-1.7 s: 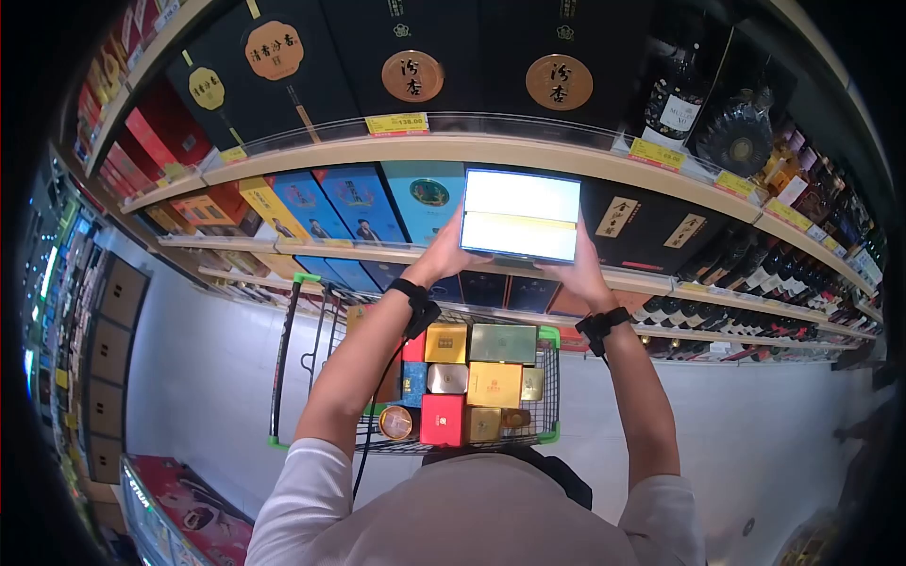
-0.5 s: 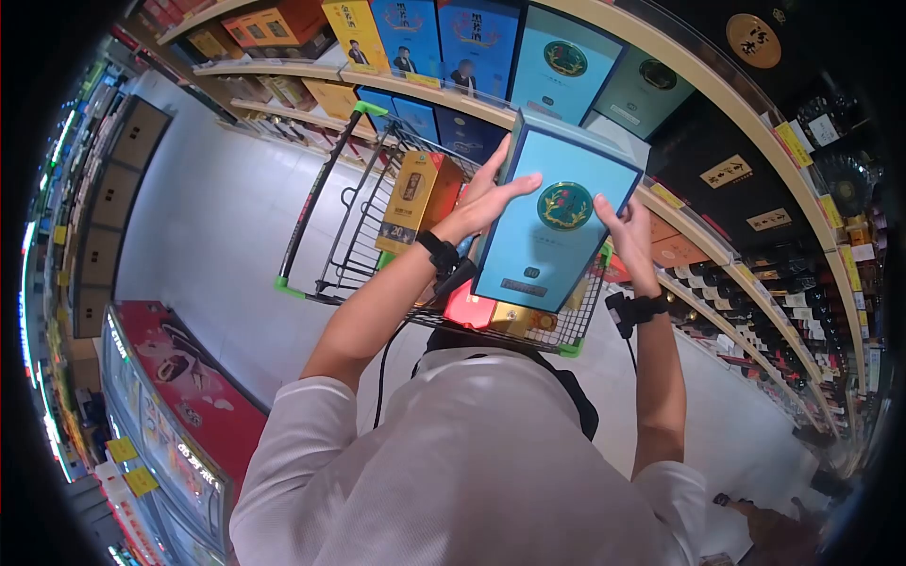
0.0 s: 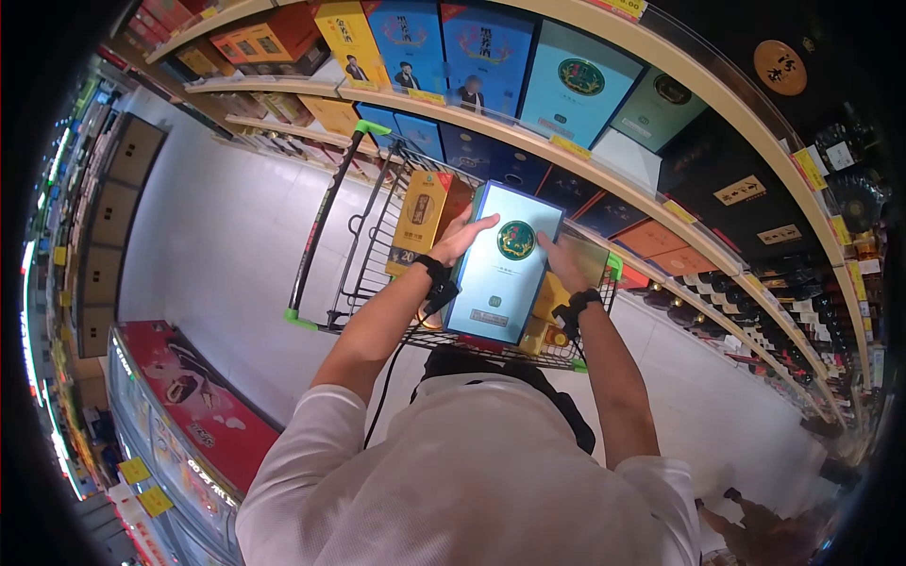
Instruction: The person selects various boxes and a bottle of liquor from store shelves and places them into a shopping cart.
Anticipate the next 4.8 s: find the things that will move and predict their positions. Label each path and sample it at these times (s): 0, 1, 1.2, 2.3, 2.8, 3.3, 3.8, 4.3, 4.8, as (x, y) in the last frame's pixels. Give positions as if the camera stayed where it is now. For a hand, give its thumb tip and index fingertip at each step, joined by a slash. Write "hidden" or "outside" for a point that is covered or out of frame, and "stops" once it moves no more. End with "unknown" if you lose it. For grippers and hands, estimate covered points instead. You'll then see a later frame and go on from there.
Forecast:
light turquoise liquor box with green emblem: (503, 263) (484, 245) (487, 244) (494, 221) stops
left hand: (495, 218)/(480, 207) (461, 256)/(454, 239) (486, 261)/(480, 243) (735, 203)/(757, 165) (668, 242)/(677, 199) (639, 298)/(640, 270) (673, 310)/(672, 290) (680, 290)/(679, 266) (687, 294)/(702, 251)
right hand: (537, 232)/(539, 228) (535, 270)/(542, 260) (578, 303)/(583, 292) (683, 330)/(685, 322) (676, 326)/(677, 317) (671, 319)/(672, 312) (718, 278)/(717, 273) (714, 272)/(715, 270) (701, 295)/(708, 289)

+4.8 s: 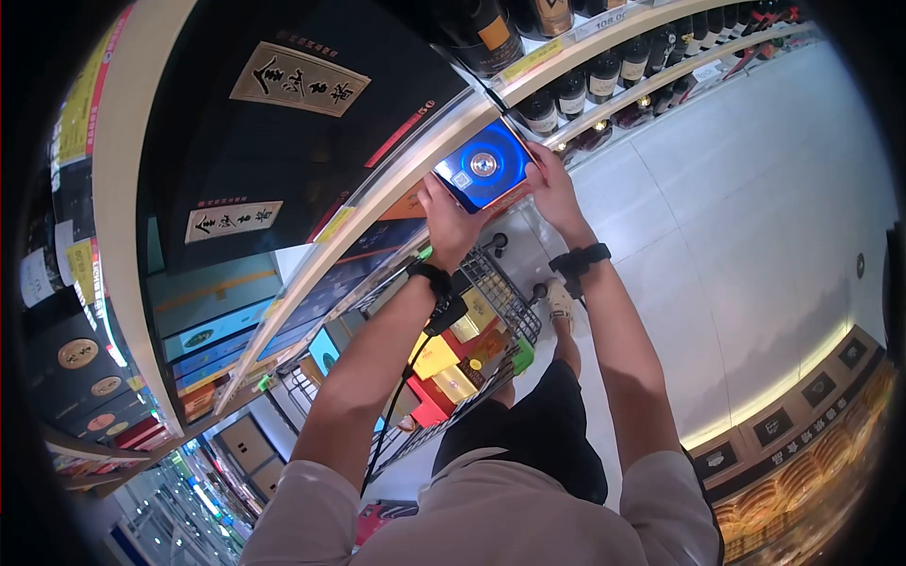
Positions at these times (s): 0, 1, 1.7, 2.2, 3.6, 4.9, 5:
orange liquor box with blue top: (486, 168) (498, 183) (462, 244) (371, 336) (378, 419) (416, 408) (418, 407)
wire shopping cart with green corners: (411, 347) (411, 347) (411, 347) (411, 347) (401, 341) (422, 318) (422, 315)
left hand: (493, 211)/(429, 162) (493, 237)/(444, 175) (413, 386)/(319, 327) (303, 467)/(248, 419) (312, 507)/(273, 474) (414, 478)/(385, 451) (410, 478)/(378, 455)
right hand: (526, 166)/(529, 142) (531, 194)/(537, 168) (433, 352)/(451, 294) (312, 442)/(305, 416) (354, 497)/(341, 465) (478, 427)/(464, 400) (486, 416)/(475, 394)

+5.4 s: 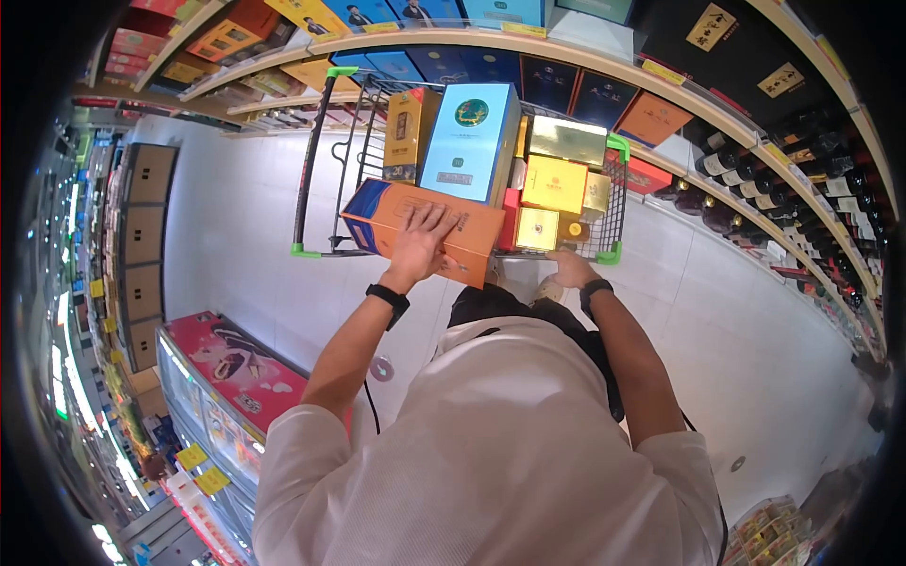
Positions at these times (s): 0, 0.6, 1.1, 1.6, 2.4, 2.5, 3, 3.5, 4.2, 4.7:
orange liquor box with blue top: (422, 231) (421, 220) (424, 218) stops
wire shopping cart with green corners: (464, 178) (461, 174) (460, 173) (461, 171) (449, 164) (447, 165) (425, 161) (392, 160) (354, 165) (318, 165)
left hand: (452, 262)/(456, 214) (424, 259)/(421, 213) (404, 253)/(406, 222) (412, 280)/(399, 252) (300, 244)/(280, 224) (295, 245)/(277, 225) (274, 239)/(258, 221) (266, 240)/(244, 228) (235, 234)/(219, 220) (217, 230)/(203, 217)
right hand: (554, 275)/(548, 258) (554, 280)/(551, 253) (573, 275)/(575, 251) (606, 267)/(608, 259) (577, 265)/(586, 253) (567, 265)/(579, 256) (530, 260)/(544, 256) (497, 247)/(500, 252) (438, 255)/(456, 250) (381, 248)/(398, 243)

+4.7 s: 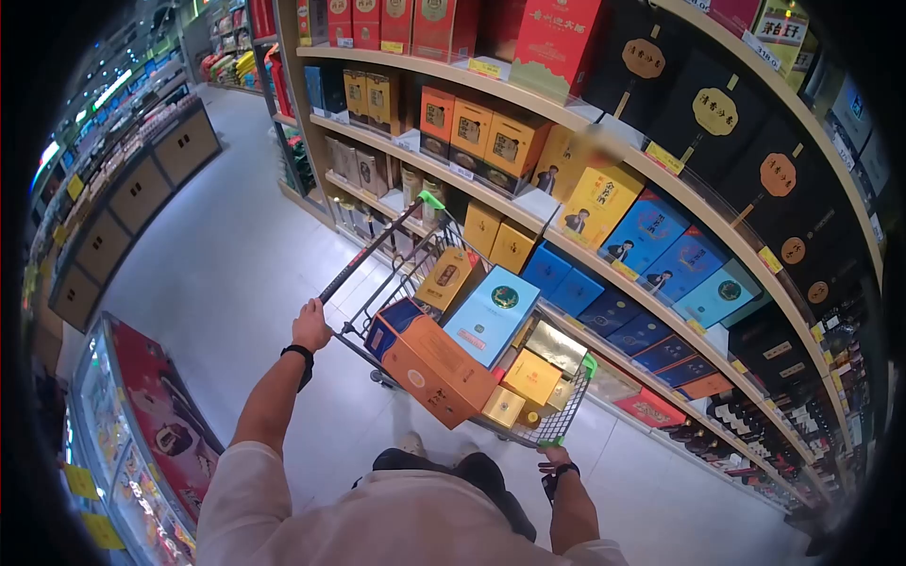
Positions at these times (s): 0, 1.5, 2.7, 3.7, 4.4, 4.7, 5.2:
wire shopping cart with green corners: (464, 333) (384, 283) stops
left hand: (330, 332)/(317, 300) (257, 268)/(252, 243) (505, 368)/(510, 356) (540, 327)/(538, 318) (592, 325)/(612, 304) (607, 313)/(623, 292) (598, 331)/(619, 311)
right hand: (537, 450)/(543, 448) (442, 395)/(451, 382) (536, 424)/(535, 423) (599, 383)/(596, 381) (605, 358)/(606, 356) (604, 368)/(603, 367) (635, 328)/(632, 334)

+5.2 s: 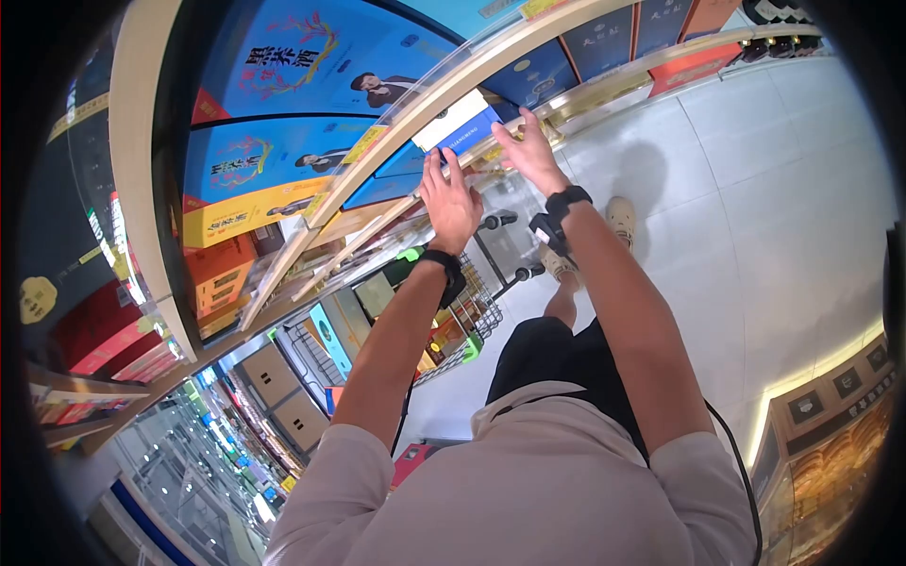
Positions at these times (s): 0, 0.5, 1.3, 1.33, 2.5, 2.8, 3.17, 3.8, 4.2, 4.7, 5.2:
dark blue liquor box with gold sides: (462, 130) (484, 131) (492, 172) (492, 176) (396, 327) (365, 354) (360, 349) (363, 341) (352, 349) (330, 364) (330, 364)
left hand: (472, 192)/(447, 150) (485, 170)/(449, 102) (479, 220)/(448, 147) (476, 225)/(441, 152) (368, 385)/(372, 361) (375, 396)/(380, 379) (373, 390)/(376, 376) (383, 378)/(392, 370) (383, 379)/(371, 385) (363, 323)/(353, 317) (381, 318)/(378, 312)
right hand: (494, 124)/(516, 111) (500, 147)/(515, 125) (537, 128)/(508, 133) (542, 131)/(514, 137) (400, 247)/(406, 245) (348, 313)/(345, 300) (340, 299)/(339, 291) (363, 288)/(358, 265) (421, 288)/(427, 280) (487, 244)/(494, 235) (484, 229)/(494, 222)

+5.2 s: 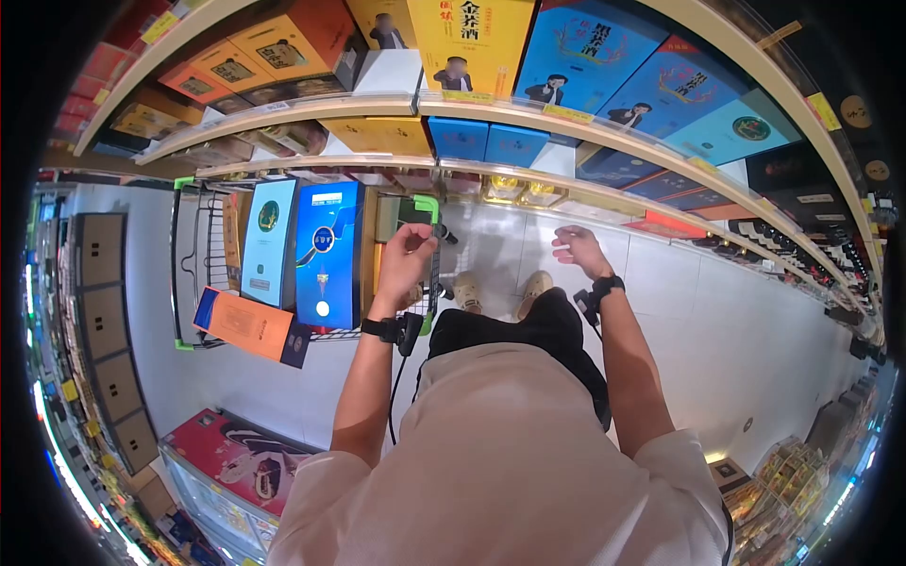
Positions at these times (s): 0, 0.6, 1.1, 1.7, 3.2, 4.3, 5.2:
blue liquor box with a man's portrait: (583, 57) (583, 57) (583, 57) (578, 54) (607, 89) (651, 125) (351, 157)
left hand: (434, 240)/(430, 232) (432, 195)/(424, 177) (496, 175)/(492, 154) (566, 61)/outside (574, 134)/(555, 8) (571, 161)/(640, 103) (215, 205)/(207, 183)
right hand: (558, 232)/(556, 233) (562, 184)/(560, 177) (630, 188)/(631, 172) (645, 70)/(665, 34) (612, 137)/(623, 121) (594, 147)/(602, 131) (451, 173)/(446, 157)

